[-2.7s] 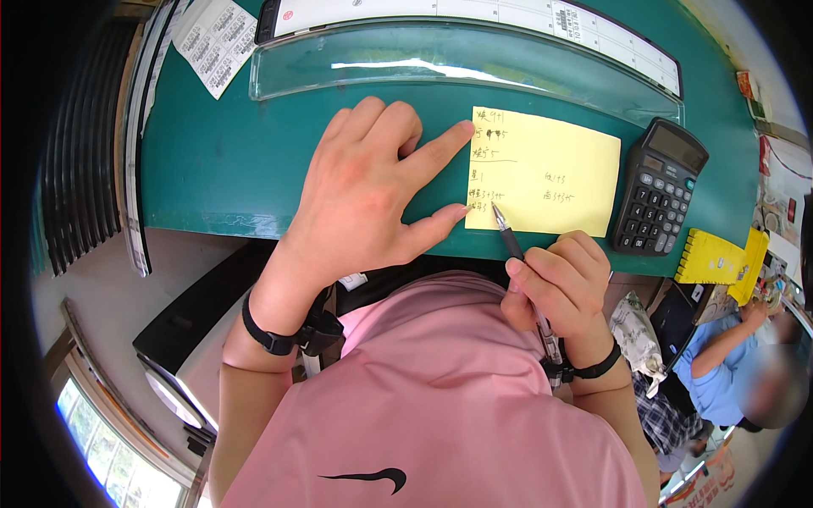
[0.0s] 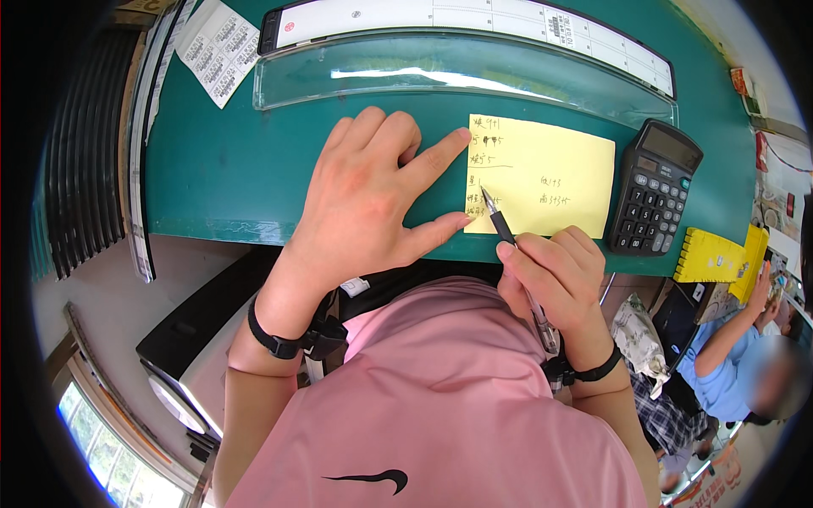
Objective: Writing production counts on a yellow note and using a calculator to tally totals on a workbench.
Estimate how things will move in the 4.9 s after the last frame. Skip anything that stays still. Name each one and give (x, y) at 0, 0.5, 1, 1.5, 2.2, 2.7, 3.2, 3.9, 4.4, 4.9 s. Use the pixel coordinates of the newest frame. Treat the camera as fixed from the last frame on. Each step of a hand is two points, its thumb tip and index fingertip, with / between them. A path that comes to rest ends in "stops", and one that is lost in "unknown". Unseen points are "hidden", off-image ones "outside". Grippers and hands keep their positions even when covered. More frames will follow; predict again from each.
black ballpoint pen: (522, 273) (527, 278) (527, 290) (650, 314) (657, 294) (657, 278) (685, 271) (676, 243) (684, 243) (683, 241)
right hand: (510, 265)/(505, 244) (514, 268)/(510, 251) (513, 284)/(513, 269) (601, 298)/(617, 273) (623, 273)/(643, 270) (614, 260)/(642, 255) (635, 244)/(688, 236) (596, 247)/(690, 192) (597, 254)/(700, 190) (595, 250)/(697, 188)

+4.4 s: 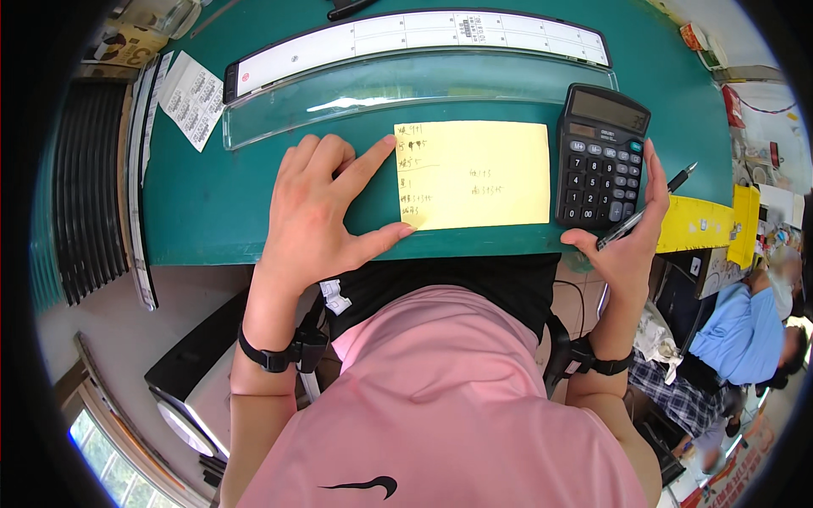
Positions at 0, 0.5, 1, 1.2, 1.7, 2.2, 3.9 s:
right hand: (556, 237)/(656, 150) (554, 234)/(653, 149) (554, 234)/(654, 156) (557, 236)/(657, 159) (578, 205)/(665, 167) (585, 203)/(664, 164) (591, 203)/(664, 161)

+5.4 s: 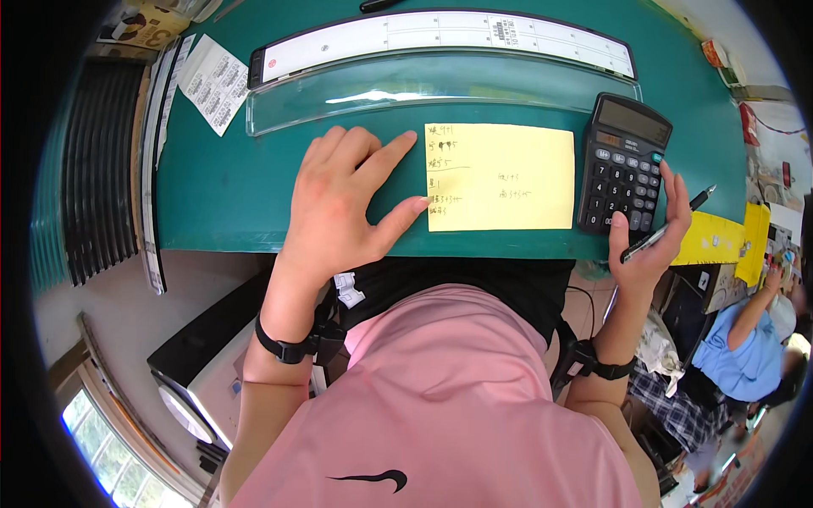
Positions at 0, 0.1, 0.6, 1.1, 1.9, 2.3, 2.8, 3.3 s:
black ballpoint pen: (669, 226) (670, 227) (670, 226) (662, 218) (635, 256) (646, 283) stops
left hand: (414, 201)/(410, 139) (415, 200)/(411, 138) (411, 198)/(406, 139) (430, 221)/(433, 159) (477, 244)/(491, 186) (474, 247)/(485, 188) (486, 258)/(499, 197) (485, 262)/(501, 208)
right hand: (619, 210)/(678, 174) (620, 211)/(679, 175) (615, 209)/(680, 175) (598, 209)/(667, 167) (565, 268)/(608, 224) (588, 272)/(632, 250) (598, 267)/(636, 253) (603, 266)/(640, 253)

